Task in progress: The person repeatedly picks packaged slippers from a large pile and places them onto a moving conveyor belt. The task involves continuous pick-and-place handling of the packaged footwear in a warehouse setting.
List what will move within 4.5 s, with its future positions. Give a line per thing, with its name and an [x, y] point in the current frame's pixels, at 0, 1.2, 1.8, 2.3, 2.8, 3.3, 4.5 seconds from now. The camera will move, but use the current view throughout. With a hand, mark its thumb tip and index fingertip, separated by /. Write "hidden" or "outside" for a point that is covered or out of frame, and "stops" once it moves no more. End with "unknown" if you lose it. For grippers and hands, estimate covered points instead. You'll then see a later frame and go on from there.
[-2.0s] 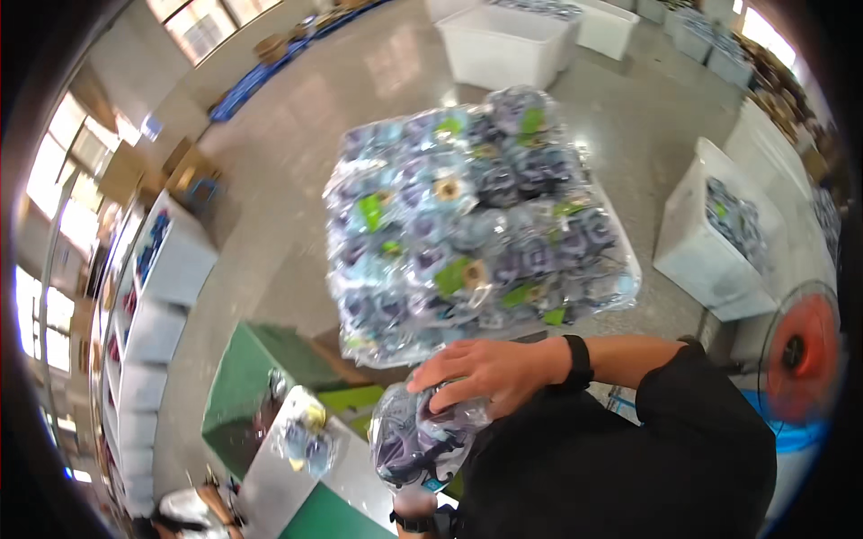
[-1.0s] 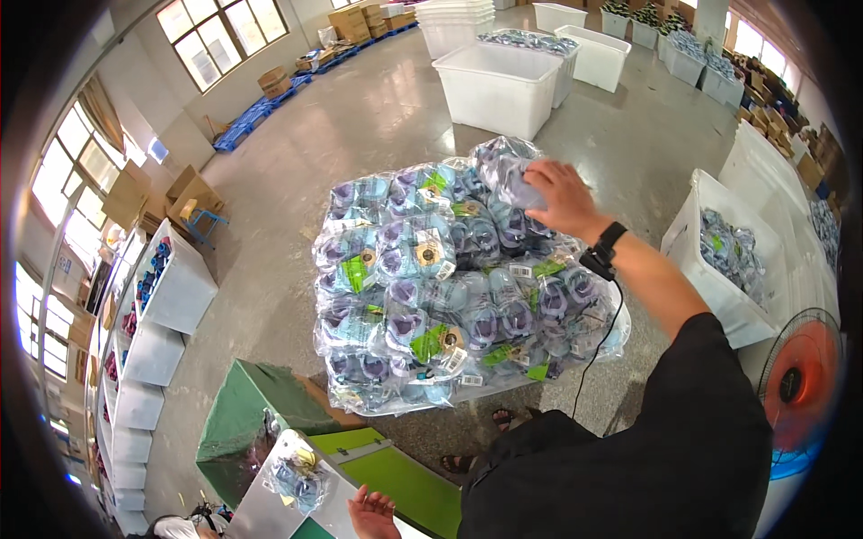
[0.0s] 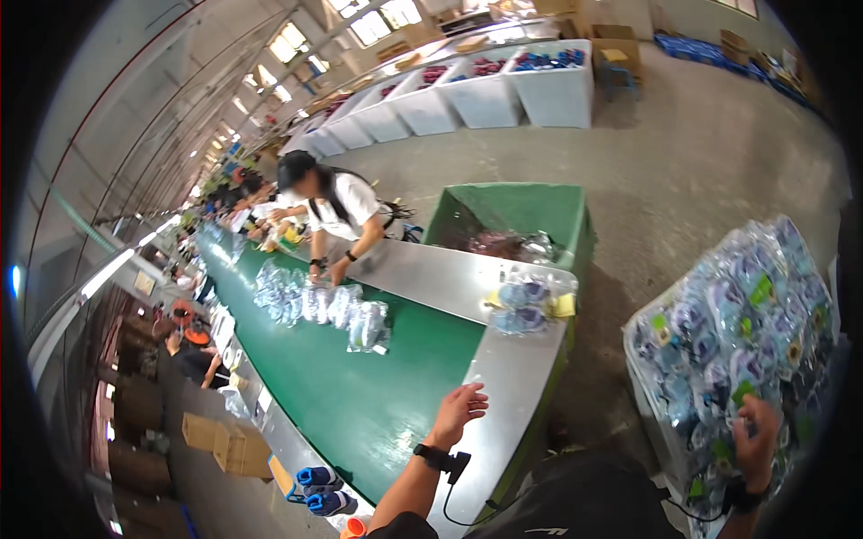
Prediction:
bagged pair of blue-purple slippers: [368, 326] [369, 322] [375, 325] [402, 342] [512, 344] [695, 458] [784, 466]
left hand: [472, 386]/[483, 387] [372, 329]/[366, 332] [405, 339]/[392, 341] [409, 355]/[416, 357] [470, 349]/[494, 342] [615, 402]/[633, 424] [555, 413]/[565, 414]
right hand: [741, 426]/[750, 403] [635, 412]/[638, 398] [633, 413]/[638, 399] [631, 415]/[632, 402] [624, 408]/[630, 377] [686, 484]/[721, 456] [720, 465]/[738, 447]

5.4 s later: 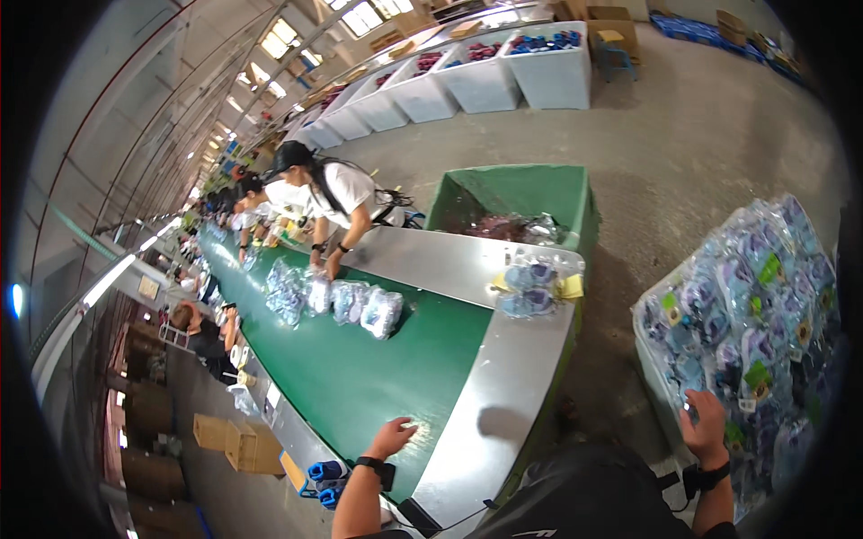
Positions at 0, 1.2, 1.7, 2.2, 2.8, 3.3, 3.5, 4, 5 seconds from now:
bagged pair of blue-purple slippers: [382, 313] [401, 316] [445, 348] [441, 336] [616, 385] [794, 413] [793, 391] [788, 389] hidden
left hand: [414, 429]/[408, 421] [407, 322]/[394, 318] [455, 350]/[455, 351] [415, 343]/[435, 339] [581, 386]/[605, 379] [631, 388]/[641, 392] [608, 388]/[620, 389] [544, 377]/[555, 377] [386, 324]/[391, 324]
right hand: [687, 413]/[691, 395] [625, 404]/[626, 382] [609, 399]/[608, 380] [603, 395]/[605, 377] [651, 411]/[670, 373] [813, 424]/[817, 406] [809, 416]/[816, 409] [796, 405]/[806, 393] [684, 386]/[685, 372]

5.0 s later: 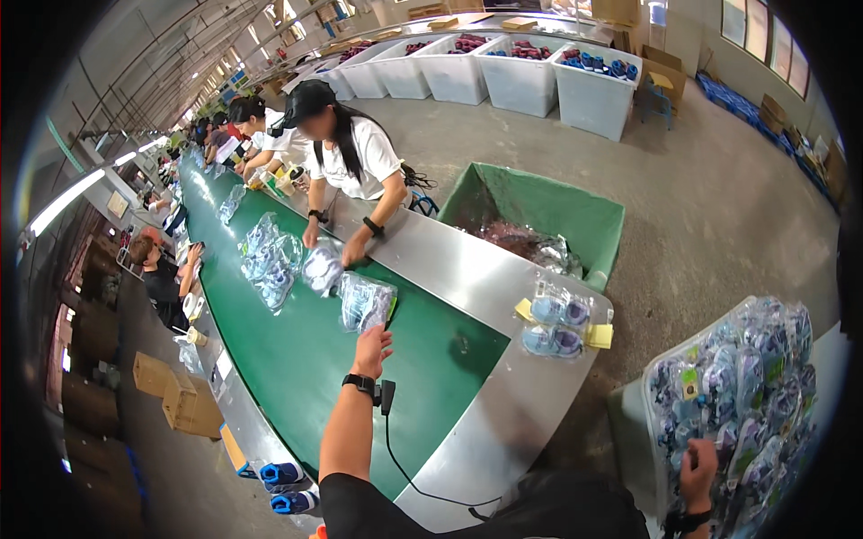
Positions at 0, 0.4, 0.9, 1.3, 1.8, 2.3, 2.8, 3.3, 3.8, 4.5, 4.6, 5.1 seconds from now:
bagged pair of blue-purple slippers: [365, 303] [367, 297] [384, 302] [422, 339] [537, 352] [728, 468] hidden [795, 457] hidden hidden hidden hidden
left hand: [383, 326]/[385, 325] [372, 313]/[363, 310] [437, 338]/[411, 329] [403, 359]/[419, 350] [472, 350]/[504, 345] [662, 393]/[655, 402] [682, 410]/[688, 418] [629, 418]/[633, 415] [595, 409]/[599, 405] [501, 380]/[500, 378] [494, 386]/[494, 386] [490, 413]/[495, 420]
right hand: [687, 458]/[693, 446] [662, 474]/[667, 464] [656, 478]/[657, 469] [644, 478]/[648, 467] [666, 448]/[674, 427] [710, 476]/[718, 439] unknown

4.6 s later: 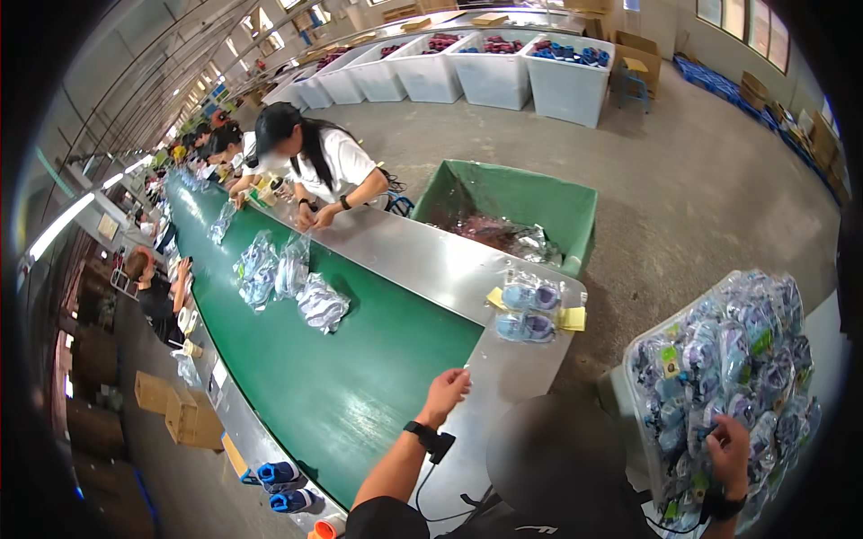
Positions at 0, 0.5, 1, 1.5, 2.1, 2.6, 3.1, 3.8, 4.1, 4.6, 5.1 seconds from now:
bagged pair of blue-purple slippers: [322, 303] [322, 303] [322, 303] [322, 303] [322, 303] [322, 303] [322, 303] [322, 303] [322, 303] [339, 302] [357, 347]
left hand: [468, 373]/[470, 374] [472, 403]/[478, 409] [465, 397]/[474, 405] [466, 396]/[476, 404] [464, 397]/[476, 404] [463, 397]/[475, 405] [463, 397]/[476, 405] [439, 375]/[445, 380] [386, 341]/[382, 342] [385, 353]/[361, 338] [351, 388]/[357, 388]
right hand: [713, 443]/[721, 420] [658, 433]/[662, 417] [632, 452]/[632, 447] [632, 465]/[634, 459] [636, 464]/[635, 463] [633, 468]/[633, 467] [632, 467]/[631, 465] [642, 472]/[642, 472] [647, 483]/[647, 480] [632, 508]/[634, 506] [633, 496]/[636, 492]

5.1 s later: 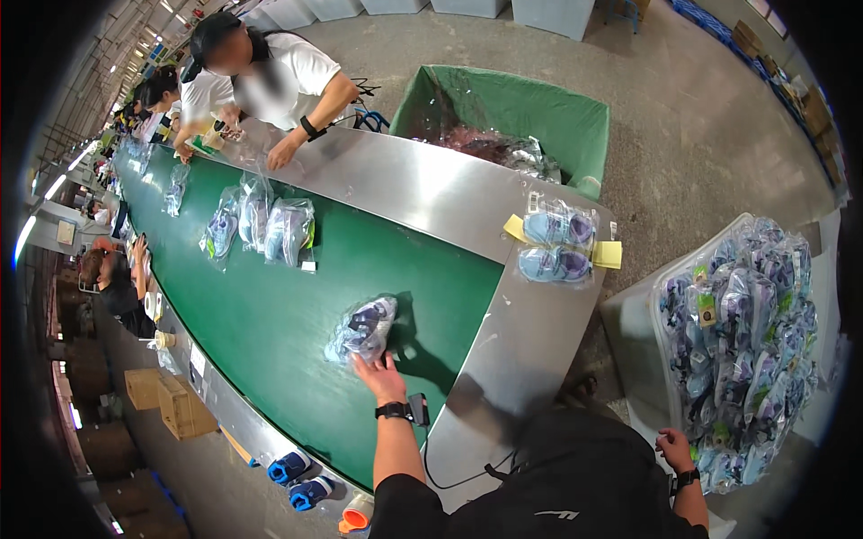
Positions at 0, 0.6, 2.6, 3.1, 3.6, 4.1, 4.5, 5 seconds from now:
bagged pair of blue-purple slippers: [361, 330] [400, 331] [803, 417] hidden hidden [825, 376] stops
left hand: [350, 358]/[354, 351] [364, 340]/[381, 330] [552, 405]/[550, 365] [622, 364]/[622, 337] [672, 378]/[675, 351] [635, 374]/[627, 355] [640, 388]/[628, 372] [653, 381]/[640, 366]
right hand: [658, 440]/[660, 434] [656, 435]/[656, 429] [654, 389]/[643, 354] [698, 398]/[699, 344] unknown

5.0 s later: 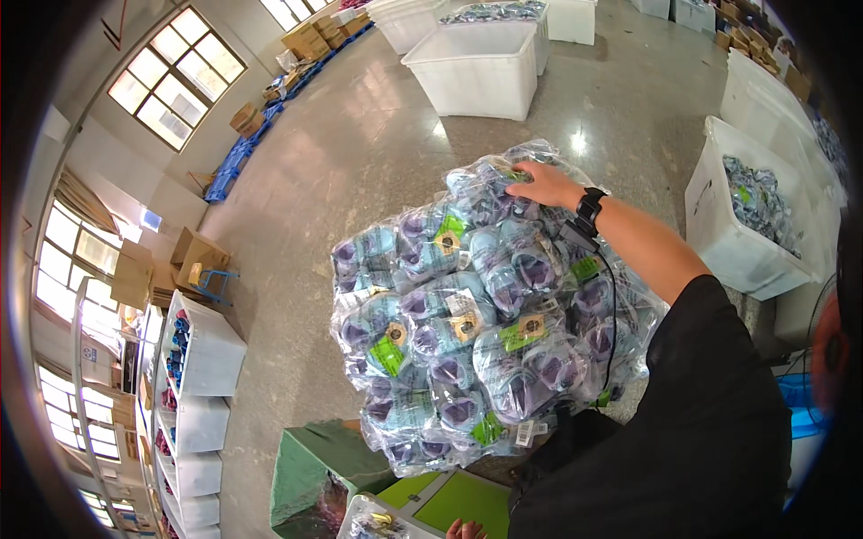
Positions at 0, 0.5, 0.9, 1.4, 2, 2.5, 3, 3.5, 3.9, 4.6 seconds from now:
bagged pair of blue-purple slippers: [491, 190] [449, 169] [421, 264] [427, 260] [488, 178] [491, 188] hidden hidden hidden hidden
left hand: [466, 526]/[460, 519] [465, 529]/[459, 524] [463, 524]/[456, 517] [464, 527]/[458, 521] [468, 534]/[462, 529] [477, 535]/[470, 530] outside outside outside outside
right hand: [510, 191]/[518, 167] [504, 179]/[502, 131] [511, 267]/[498, 178] [516, 252]/[501, 179] [506, 177]/[511, 153] [519, 185]/[520, 160] [472, 269]/[450, 252] [451, 434]/[417, 423] [444, 491]/[425, 476] [454, 515]/[425, 507]

